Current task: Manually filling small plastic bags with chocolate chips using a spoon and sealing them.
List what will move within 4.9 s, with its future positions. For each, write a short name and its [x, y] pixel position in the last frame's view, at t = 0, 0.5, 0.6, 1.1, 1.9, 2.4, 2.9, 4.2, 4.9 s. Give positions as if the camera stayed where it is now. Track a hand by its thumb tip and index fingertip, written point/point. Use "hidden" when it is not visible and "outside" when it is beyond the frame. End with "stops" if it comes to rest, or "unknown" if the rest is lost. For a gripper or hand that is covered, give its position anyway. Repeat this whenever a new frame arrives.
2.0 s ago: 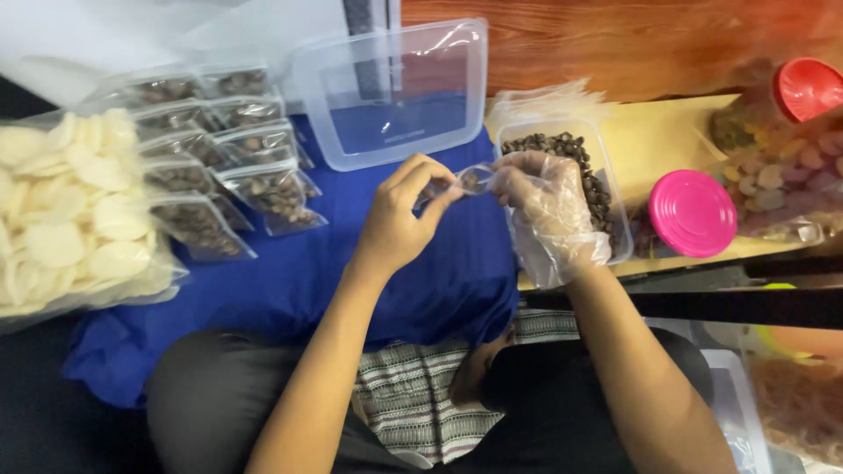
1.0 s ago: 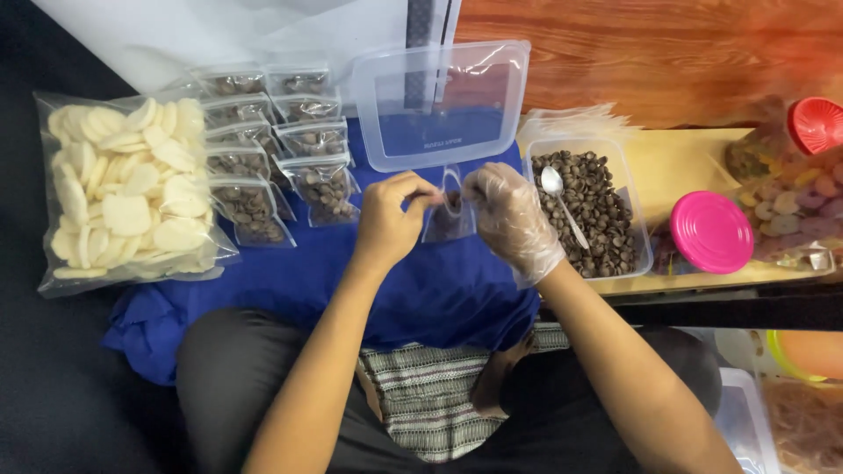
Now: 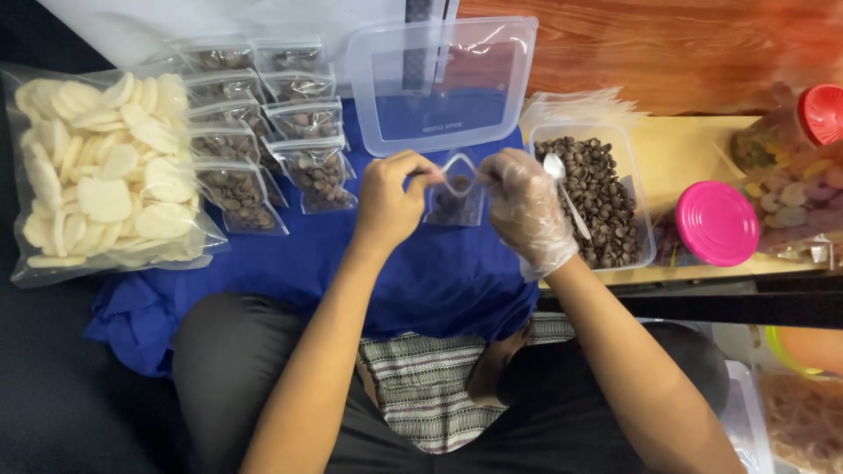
small clear zip bag of chocolate chips: [454, 194] [455, 190] [454, 197] [459, 177] [467, 211] stops
left hand: [444, 169]/[439, 180] [445, 166]/[439, 177] [457, 180]/[454, 187] [463, 222]/[449, 160] [478, 251]/[477, 232] [482, 250]/[477, 231] [481, 248]/[478, 230] [486, 252]/[479, 234] [486, 254]/[481, 234]
right hand: [475, 174]/[478, 178] [486, 162]/[488, 176] [467, 178]/[468, 190] [499, 157]/[501, 163] [501, 223]/[466, 182] [495, 218]/[480, 202] [502, 211]/[493, 200] [513, 222]/[480, 170] [496, 217]/[480, 190]

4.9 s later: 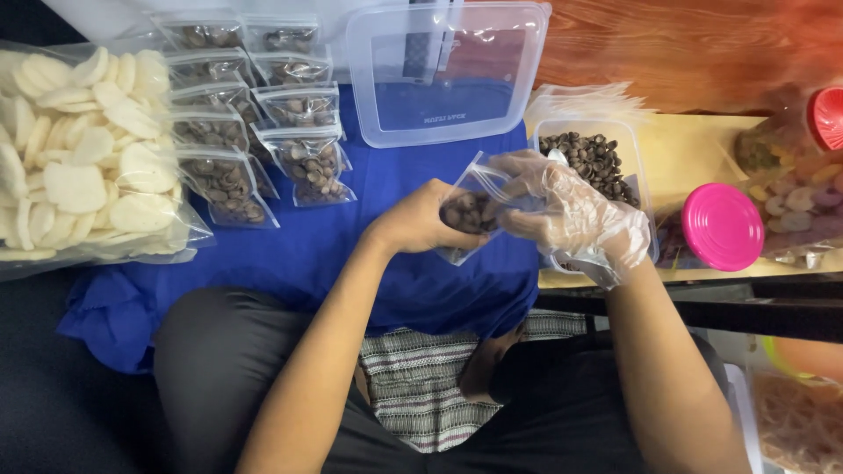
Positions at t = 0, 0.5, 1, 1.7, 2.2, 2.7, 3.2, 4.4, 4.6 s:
small clear zip bag of chocolate chips: [473, 209] [473, 206] [472, 205] [471, 204] [477, 202] [494, 205] [518, 188] [543, 205] [522, 194]
metal spoon: [561, 162] hidden hidden hidden hidden hidden hidden hidden [591, 158]
left hand: [490, 254]/[484, 232] [488, 249]/[485, 228] [493, 248]/[483, 229] [493, 246]/[483, 226] [495, 247]/[487, 223] [511, 254]/[507, 230] [520, 223]/[523, 188] [566, 242]/[544, 183] [543, 231]/[528, 177]
right hand: [503, 216]/[486, 186] [507, 214]/[502, 217] [502, 210]/[498, 210] [512, 212]/[492, 198] [513, 200]/[496, 176] [523, 213]/[513, 203] [544, 207]/[542, 196] [546, 180]/[558, 169] [581, 173]/[574, 162]

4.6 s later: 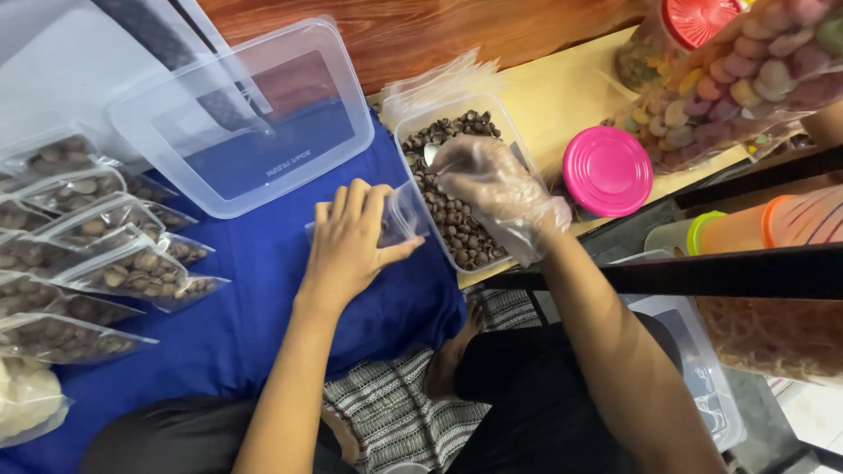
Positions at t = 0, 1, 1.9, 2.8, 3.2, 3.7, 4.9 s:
metal spoon: [439, 161] [465, 159] [479, 163] [486, 170] [493, 166] [436, 190] [495, 158]
left hand: [421, 250]/[389, 198] [418, 238]/[394, 192] [413, 237]/[391, 187] stops
right hand: [431, 182]/[424, 170] [471, 161]/[467, 152] [480, 146]/[483, 146] [517, 159]/[515, 165] [520, 145]/[515, 153] [439, 171]/[434, 181] [515, 152]/[515, 151]

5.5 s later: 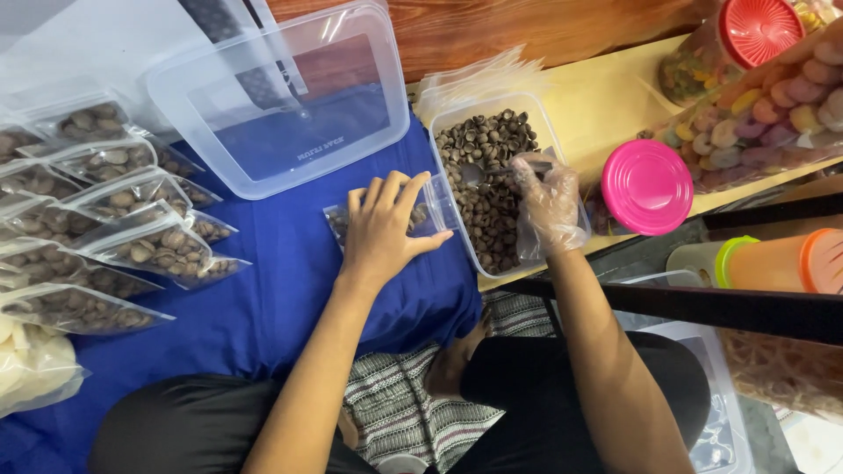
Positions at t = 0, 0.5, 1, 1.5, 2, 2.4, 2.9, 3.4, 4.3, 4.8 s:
metal spoon: [504, 170] [504, 173] [505, 175] [517, 166] [512, 170] [528, 163] [503, 183] [474, 196] [535, 153] [514, 162]
right hand: [516, 154]/[518, 151] [518, 161]/[520, 163] [527, 159]/[525, 162] [534, 159]/[535, 158] [532, 159]/[533, 164] [560, 153]/[560, 157] [532, 164]/[530, 170] [491, 181]/[486, 186] [559, 146]/[549, 148] [535, 143]/[526, 146]

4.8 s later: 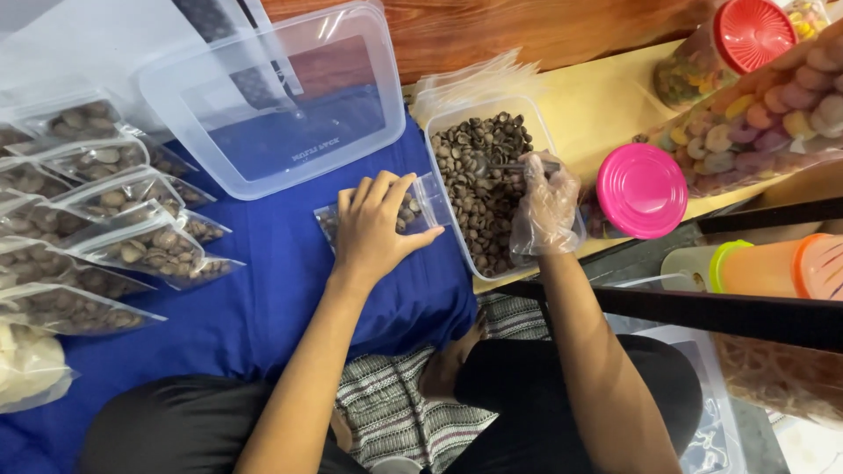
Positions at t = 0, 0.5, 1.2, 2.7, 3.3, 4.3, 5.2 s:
metal spoon: [511, 166] [510, 167] [492, 174] [499, 175] [517, 169] [476, 192] [478, 186]
right hand: [532, 146]/[522, 150] [540, 152]/[527, 157] [517, 160]/[510, 164] [523, 163]/[518, 165] [548, 158]/[542, 161] [495, 181]/[497, 182] [496, 178]/[491, 179]

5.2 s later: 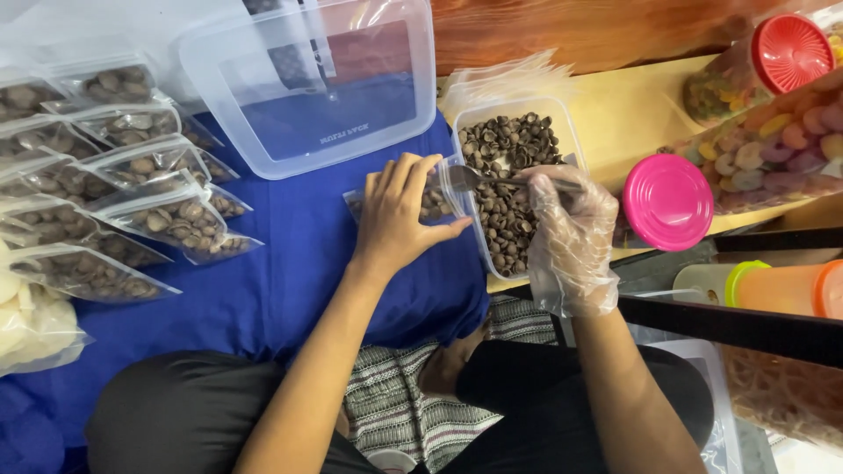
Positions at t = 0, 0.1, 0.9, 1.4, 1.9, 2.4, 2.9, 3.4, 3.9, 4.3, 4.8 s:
metal spoon: [510, 182] [509, 181] [560, 163] [532, 170] [539, 168] [532, 167] [533, 165] [525, 167] [522, 166] [544, 158] [537, 163]
right hand: [529, 175]/[524, 175] [533, 177]/[521, 173] [591, 150]/[589, 153] [554, 153]/[547, 154] [561, 156]/[554, 158] [557, 157]/[555, 156] [561, 149]/[557, 151] [551, 157]/[547, 157] [546, 152]/[542, 154] [573, 143]/[573, 147] [562, 154]/[558, 153]

